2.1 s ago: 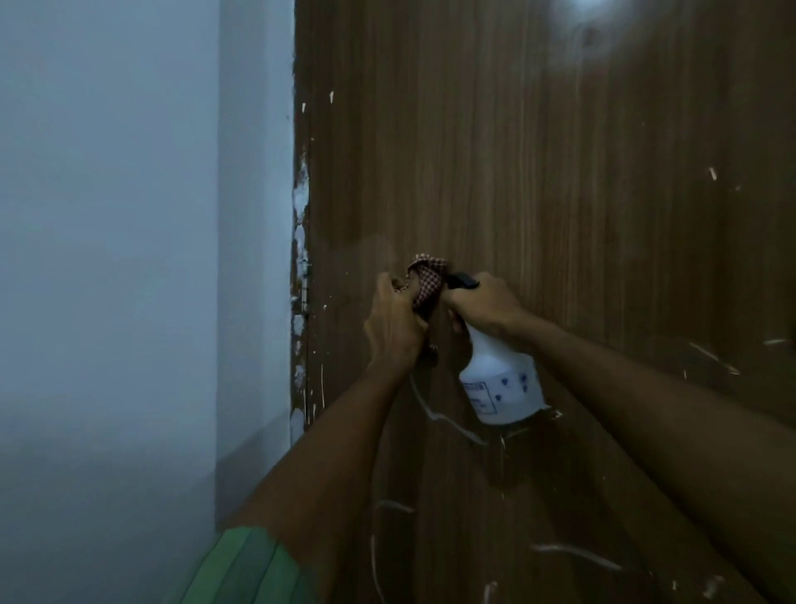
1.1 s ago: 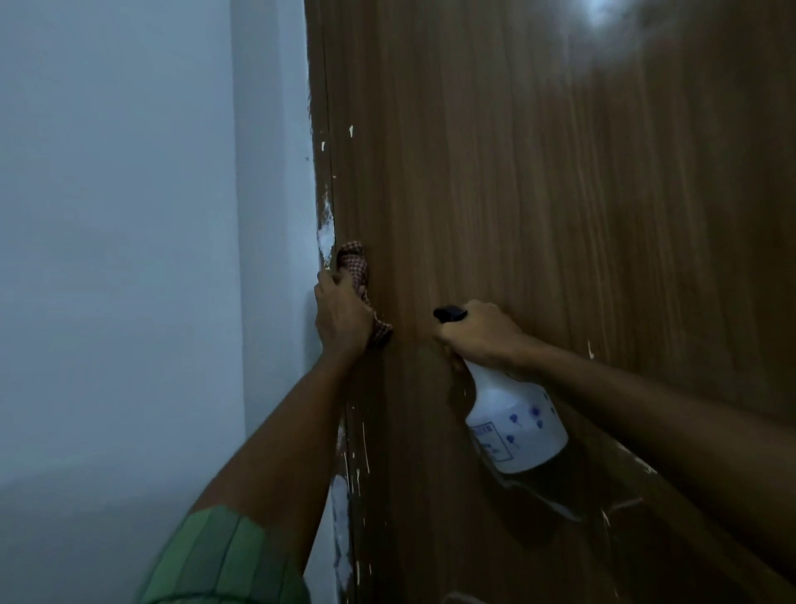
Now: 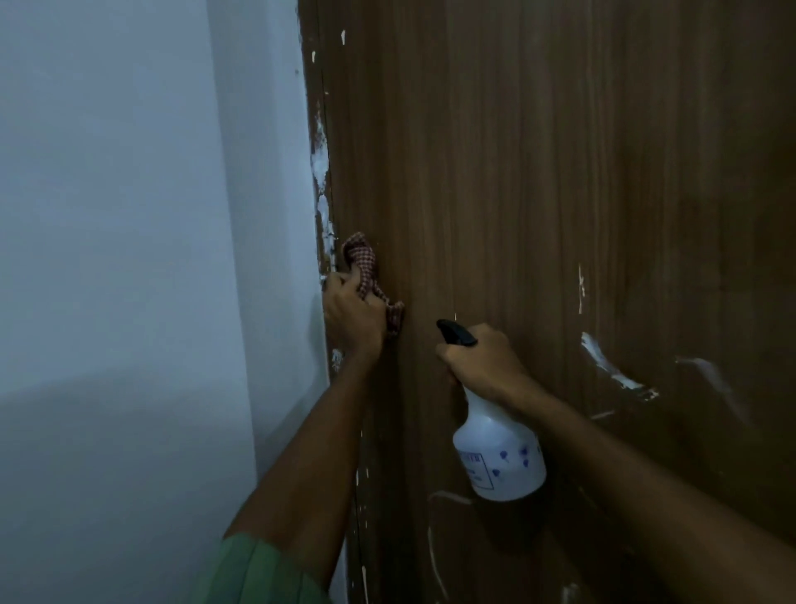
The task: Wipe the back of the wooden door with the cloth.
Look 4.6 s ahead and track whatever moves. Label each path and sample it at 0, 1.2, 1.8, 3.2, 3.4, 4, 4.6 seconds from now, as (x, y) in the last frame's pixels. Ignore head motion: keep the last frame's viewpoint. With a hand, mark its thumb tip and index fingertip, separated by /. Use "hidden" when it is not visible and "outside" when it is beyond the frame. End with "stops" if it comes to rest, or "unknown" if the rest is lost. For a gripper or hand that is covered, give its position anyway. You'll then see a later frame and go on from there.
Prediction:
red checkered cloth: (366, 271) (399, 292) (537, 290) (715, 337) (628, 248) outside outside
white spray bottle with black nozzle: (494, 433) (588, 438) (658, 464) outside outside outside outside
left hand: (364, 295)/(356, 281) (404, 309)/(398, 297) (506, 319)/(519, 285) (664, 374)/(690, 326) (597, 289)/(605, 249) outside outside
right hand: (438, 348)/(442, 362) (521, 333)/(527, 351) (582, 340)/(588, 362) (742, 362)/(749, 400) outside outside outside

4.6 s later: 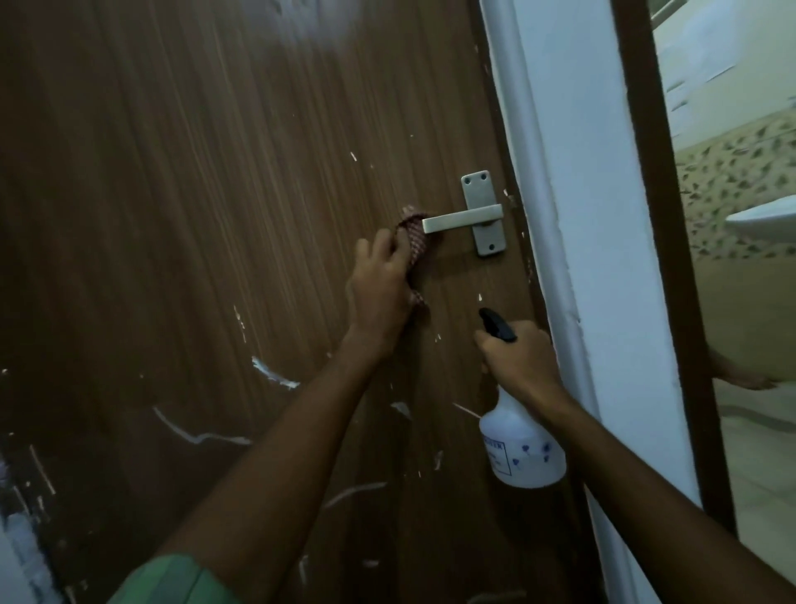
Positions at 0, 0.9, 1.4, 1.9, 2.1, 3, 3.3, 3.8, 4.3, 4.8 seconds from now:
red checkered cloth: (413, 240) (540, 342) (499, 352) (368, 308) (410, 413) (295, 434) (357, 374) (329, 369) (417, 367) (511, 308)
white spray bottle with black nozzle: (517, 426) (574, 467) (576, 488) (505, 488) (476, 497) (370, 518) (371, 521) (392, 536) (426, 534) (523, 508)
left hand: (406, 277)/(401, 238) (502, 365)/(526, 335) (461, 367)/(483, 332) (345, 337)/(349, 299) (375, 425)/(400, 395) (259, 436)/(286, 412) (331, 395)/(340, 363) (303, 382)/(319, 351) (392, 364)/(421, 341) (477, 335)/(497, 306)
right hand: (476, 332)/(479, 353) (527, 366)/(537, 391) (524, 387)/(532, 411) (459, 394)/(466, 419) (428, 402)/(437, 426) (319, 423)/(328, 445) (328, 423)/(331, 439) (349, 436)/(355, 457) (378, 429)/(389, 452) (486, 404)/(503, 435)

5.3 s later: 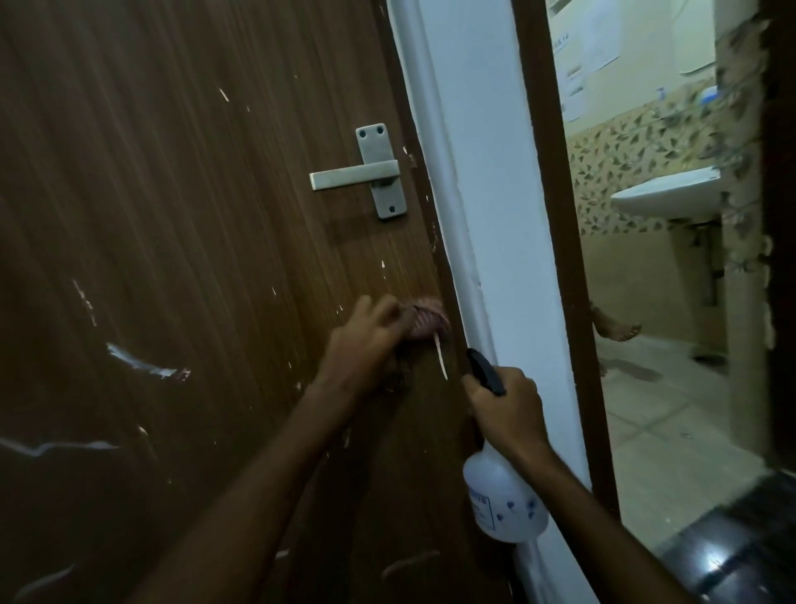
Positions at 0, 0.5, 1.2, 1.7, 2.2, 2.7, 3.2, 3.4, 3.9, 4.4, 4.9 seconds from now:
red checkered cloth: (423, 323) (411, 332) (271, 313) outside outside outside outside outside outside outside outside
white spray bottle with black nozzle: (502, 477) (475, 488) (368, 473) (201, 496) (78, 550) outside (42, 600) (71, 589) (91, 575) outside outside
left hand: (395, 347)/(409, 306) (379, 353)/(396, 311) (242, 344)/(244, 298) outside outside outside outside outside outside outside outside
right hand: (464, 376)/(475, 404) (443, 394)/(456, 421) (314, 386)/(332, 410) (119, 415)/(145, 435) outside/(12, 489) outside outside outside outside/(7, 533) (1, 574)/(29, 591) outside

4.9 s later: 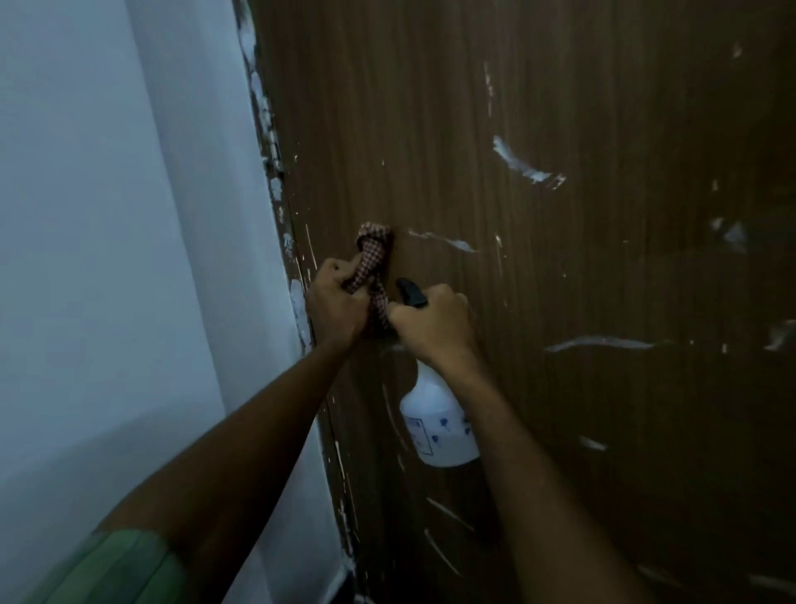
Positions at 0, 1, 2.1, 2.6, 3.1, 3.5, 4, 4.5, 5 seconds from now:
red checkered cloth: (372, 264) (471, 289) (486, 257) (538, 280) (518, 278) (499, 286) (558, 314) (540, 202) (574, 247)
white spray bottle with black nozzle: (435, 402) (508, 425) (565, 422) (625, 425) (660, 427) (635, 432) (695, 439) (691, 435) (777, 447)
left hand: (366, 283)/(365, 271) (443, 326)/(454, 294) (465, 289)/(473, 256) (502, 303)/(529, 264) (489, 265)/(504, 204) (488, 298)/(482, 235) (540, 358)/(561, 307) (530, 224)/(549, 158) (548, 269)/(560, 211)
right hand: (388, 305)/(399, 327) (450, 314)/(460, 324) (509, 301)/(519, 324) (555, 296)/(566, 321) (583, 293)/(599, 322) (554, 301)/(573, 332) (604, 303)/(623, 328) (611, 299)/(626, 327) (675, 297)/(695, 328)

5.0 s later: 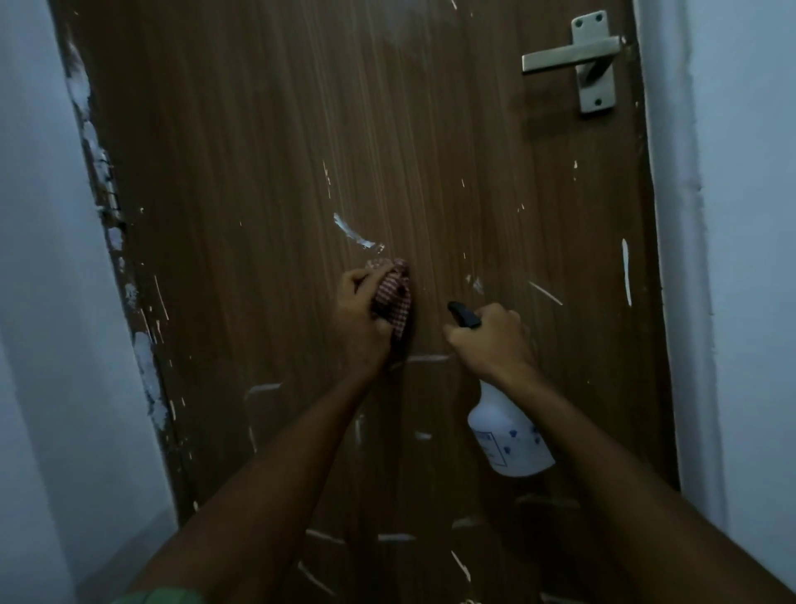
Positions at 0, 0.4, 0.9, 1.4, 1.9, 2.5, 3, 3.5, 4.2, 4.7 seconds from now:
red checkered cloth: (392, 294) (398, 298) (474, 304) (496, 268) (569, 285) (629, 301) (617, 321) (618, 454) (520, 387) (536, 381)
white spray bottle with black nozzle: (504, 415) (529, 416) (572, 408) (622, 417) (672, 423) (705, 451) (716, 491) (730, 520) (678, 537) (629, 528)
left hand: (376, 311)/(380, 268) (385, 323)/(381, 275) (464, 320)/(452, 274) (491, 282)/(478, 232) (560, 311)/(569, 257) (604, 308)/(647, 265) (594, 334)/(630, 286) (595, 460)/(639, 429) (510, 415)/(498, 359) (526, 413)/(533, 361)
right hand: (448, 327)/(461, 346) (471, 332)/(486, 352) (518, 315)/(529, 330) (561, 323)/(570, 340) (608, 319)/(626, 339) (639, 346)/(656, 361) (621, 395)/(648, 411) (656, 415)/(670, 444) (601, 443)/(626, 470) (576, 435)/(584, 453)

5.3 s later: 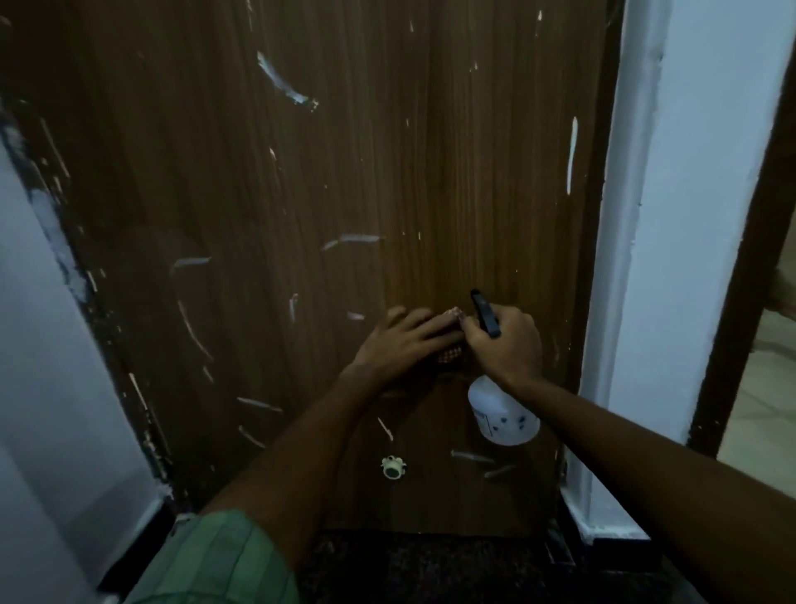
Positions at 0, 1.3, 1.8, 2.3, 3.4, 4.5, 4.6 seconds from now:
red checkered cloth: (448, 349) (348, 301) (320, 315) (257, 260) (178, 280) (151, 253) (159, 234)
white spray bottle with black nozzle: (501, 394) (403, 367) (385, 338) (368, 362) (240, 360) (209, 360) (212, 360)
left hand: (426, 369)/(458, 322) (339, 333)/(344, 279) (302, 338)/(318, 293) (257, 275)/(221, 237) (167, 294)/(150, 252) (142, 267)/(106, 224) (141, 251)/(114, 205)
right hand: (467, 315)/(471, 333) (369, 297)/(376, 314) (329, 266)/(341, 278) (320, 294)/(328, 309) (188, 287)/(199, 306) (169, 285)/(173, 300) (173, 285)/(177, 300)

